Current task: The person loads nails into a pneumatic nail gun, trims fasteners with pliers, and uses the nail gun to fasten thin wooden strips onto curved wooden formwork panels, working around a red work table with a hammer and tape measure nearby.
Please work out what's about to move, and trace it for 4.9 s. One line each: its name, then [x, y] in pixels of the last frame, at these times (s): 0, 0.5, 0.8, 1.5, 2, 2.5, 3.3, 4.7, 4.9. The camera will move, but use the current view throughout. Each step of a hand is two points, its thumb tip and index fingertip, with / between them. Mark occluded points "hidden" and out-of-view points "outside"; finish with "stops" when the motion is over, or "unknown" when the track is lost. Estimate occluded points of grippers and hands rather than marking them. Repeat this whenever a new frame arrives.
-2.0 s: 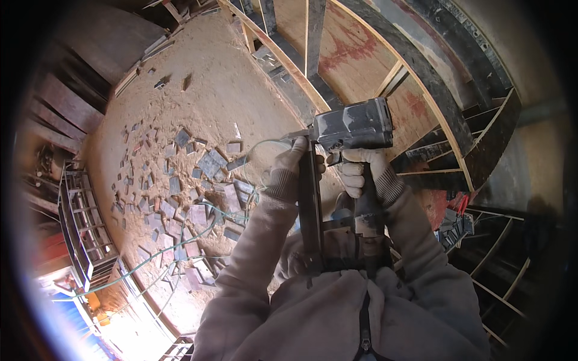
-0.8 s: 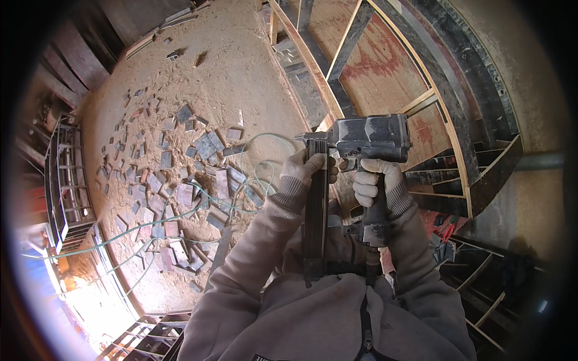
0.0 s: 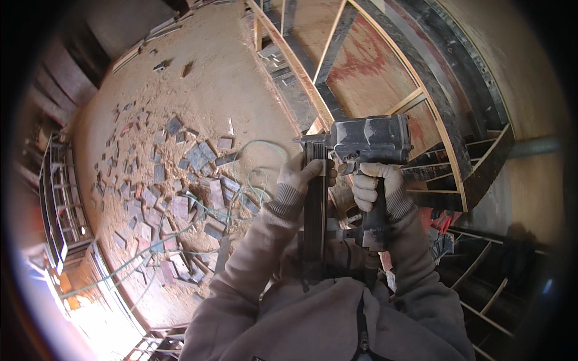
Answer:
black pneumatic nail gun: [354, 166] [459, 208] [471, 245] [488, 260] [489, 252] [486, 248] [480, 248] [473, 242] [477, 241]
small metal nail gun nose plate: [308, 138] [437, 160] [466, 200] [494, 223] [496, 218] [492, 215] [487, 216] [485, 223] [488, 222]
short silver nail strip: hidden [436, 184] [463, 216] [484, 240] [479, 236] hidden hidden hidden [457, 201]
green air hose: [185, 231] [384, 170] [419, 190] hidden hidden hidden hidden hidden hidden
left hand: [320, 158]/[328, 160] [429, 175]/[429, 187] [466, 219]/[464, 220] [491, 232]/[491, 233] [489, 228]/[491, 227] [485, 228]/[494, 221] [480, 228]/[488, 224] [459, 210]/[463, 204] [459, 202]/[455, 196]
right hand: [363, 164]/[373, 180] [471, 231]/[460, 244] [468, 262]/[462, 275] [484, 271]/[475, 279] [490, 270]/[479, 275] [482, 257]/[475, 265] [476, 255]/[472, 266] [476, 244]/[476, 245] [477, 244]/[475, 247]

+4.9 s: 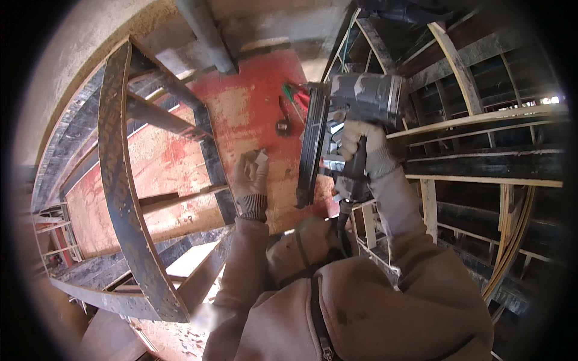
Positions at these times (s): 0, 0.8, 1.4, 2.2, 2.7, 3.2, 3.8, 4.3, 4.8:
black pneumatic nail gun: [345, 125] [283, 212] [271, 217] [258, 204] [258, 197] [266, 207] [281, 216] stops
small metal hex key: hidden hidden hidden hidden hidden hidden [316, 143] [276, 171] [270, 168]
small metal nail gun nose plate: [315, 85] hidden hidden hidden hidden hidden [262, 174] stops
left hand: [262, 162]/[255, 154] [263, 135]/[279, 134] [243, 162]/[255, 171] [228, 163]/[235, 177] [231, 158]/[238, 173] [232, 163]/[253, 179] [238, 165]/[269, 162] [267, 174]/[271, 173] [267, 179]/[277, 184]
right hand: [351, 123]/[353, 133] [286, 211]/[284, 202] [271, 216]/[264, 200] [328, 122]/[332, 113] [327, 127]/[327, 121] [325, 120]/[331, 116] [326, 143]/[319, 136] [290, 167]/[280, 161] [277, 164]/[271, 159]

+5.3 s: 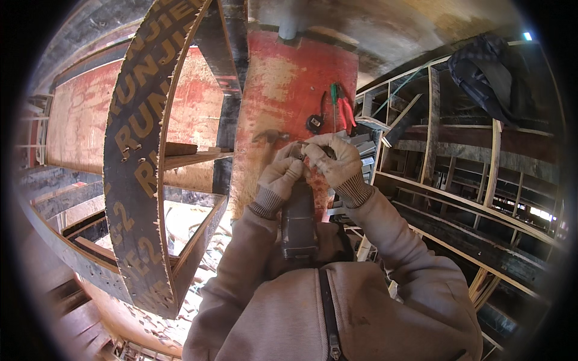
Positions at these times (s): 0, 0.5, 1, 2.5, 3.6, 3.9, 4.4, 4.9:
black pneumatic nail gun: [298, 212] [302, 210] [304, 212] [317, 222] [315, 216] stops
small metal hex key: [305, 145] [311, 150] [298, 155] hidden [315, 152] [315, 150] [317, 175] [316, 175]
small metal nail gun nose plate: [297, 152] [298, 160] [300, 163] hidden [316, 170] stops
left hand: [300, 164]/[307, 177] [311, 174]/[288, 140] [314, 177]/[295, 147] [338, 191]/[323, 171] [328, 199]/[313, 153] stops
right hand: [311, 147]/[307, 144] [317, 148]/[320, 146] [303, 154]/[309, 150] [308, 160]/[319, 156] [321, 160]/[327, 152] [328, 160]/[325, 153] [321, 175]/[327, 172] [324, 176]/[330, 175]

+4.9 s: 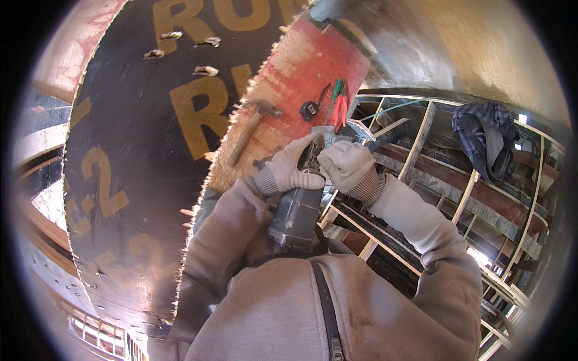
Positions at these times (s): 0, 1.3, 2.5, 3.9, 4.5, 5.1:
small metal hex key: [316, 159] hidden [318, 163] [322, 158] [322, 136] [318, 164]
left hand: [322, 187]/[314, 134] [324, 189]/[318, 133] [302, 176]/[320, 142] [307, 150]/[316, 138] [314, 136]/[320, 146] [314, 137]/[320, 143]
right hand: [325, 163]/[330, 163] [314, 155]/[324, 155] [327, 175]/[329, 169] [331, 151]/[336, 154] [334, 154]/[337, 150] [328, 160]/[331, 164]

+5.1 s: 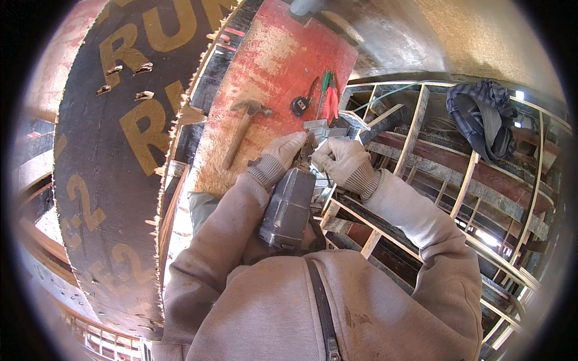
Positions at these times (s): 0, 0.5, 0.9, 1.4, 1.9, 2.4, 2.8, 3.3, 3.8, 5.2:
black pneumatic nail gun: [292, 197] [292, 197] [291, 197] [292, 197] [290, 196] [284, 190] [279, 189] [272, 193] [277, 189] [264, 184]
small metal hex key: [310, 161] [310, 146] [310, 135] [310, 159] [320, 134] hidden hidden hidden hidden [291, 124]
small metal nail gun nose plate: [308, 148] [308, 149] [306, 149] [307, 148] [307, 146] [303, 143] [315, 137] [332, 129] [293, 113] [293, 113]
left hand: [303, 134]/[311, 139] [305, 134]/[312, 138] [302, 132]/[312, 139] [300, 132]/[311, 140] [295, 128]/[312, 132] [284, 118]/[304, 122] [279, 115]/[302, 123] [279, 115]/[296, 125] [275, 112]/[296, 125] [278, 218]/[248, 163]
right hand: [319, 156]/[323, 160] [318, 159]/[326, 160] [320, 157]/[325, 157] [321, 161]/[318, 156] [329, 138]/[324, 133] [301, 129]/[315, 137] [297, 127]/[322, 136] [339, 125]/[339, 134] [302, 137]/[303, 133] [255, 151]/[266, 140]

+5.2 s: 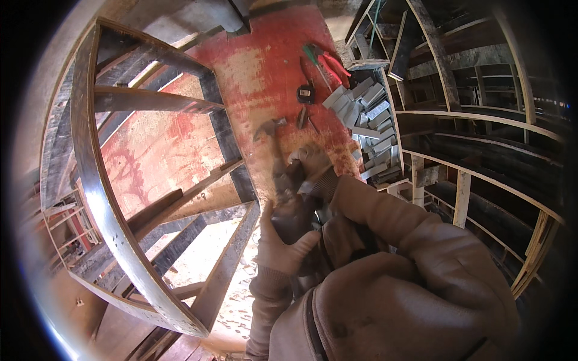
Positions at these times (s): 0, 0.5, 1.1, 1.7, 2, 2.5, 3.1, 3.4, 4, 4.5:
black pneumatic nail gun: [296, 206] [310, 202] [320, 188] [317, 193] [320, 198] stops
claw hammer with wooden handle: [275, 146] [275, 146] [275, 146] [275, 146] [275, 146] [302, 134] [419, 193] [424, 206] [421, 223] [436, 208]
green-handled screwdriver: [316, 63] [316, 63] [316, 63] [311, 58] [233, 186] [346, 237] [355, 224] [354, 221] [347, 213] [344, 219]
left hand: [311, 232]/[270, 201] [294, 210]/[288, 194] [302, 206]/[294, 193] [290, 218]/[276, 200] [230, 177]/[240, 172] [369, 250]/[373, 235] [368, 226]/[370, 216] [366, 222]/[367, 211] [365, 210]/[360, 201] [358, 215]/[357, 209]
right hand: [292, 173]/[294, 159] [314, 186]/[314, 181] [329, 120]/[334, 119] [312, 83]/[316, 82] [268, 176]/[278, 176] [282, 135]/[287, 135] [424, 169]/[408, 174] [421, 202]/[413, 188] [435, 219]/[408, 219] [447, 193]/[430, 193]

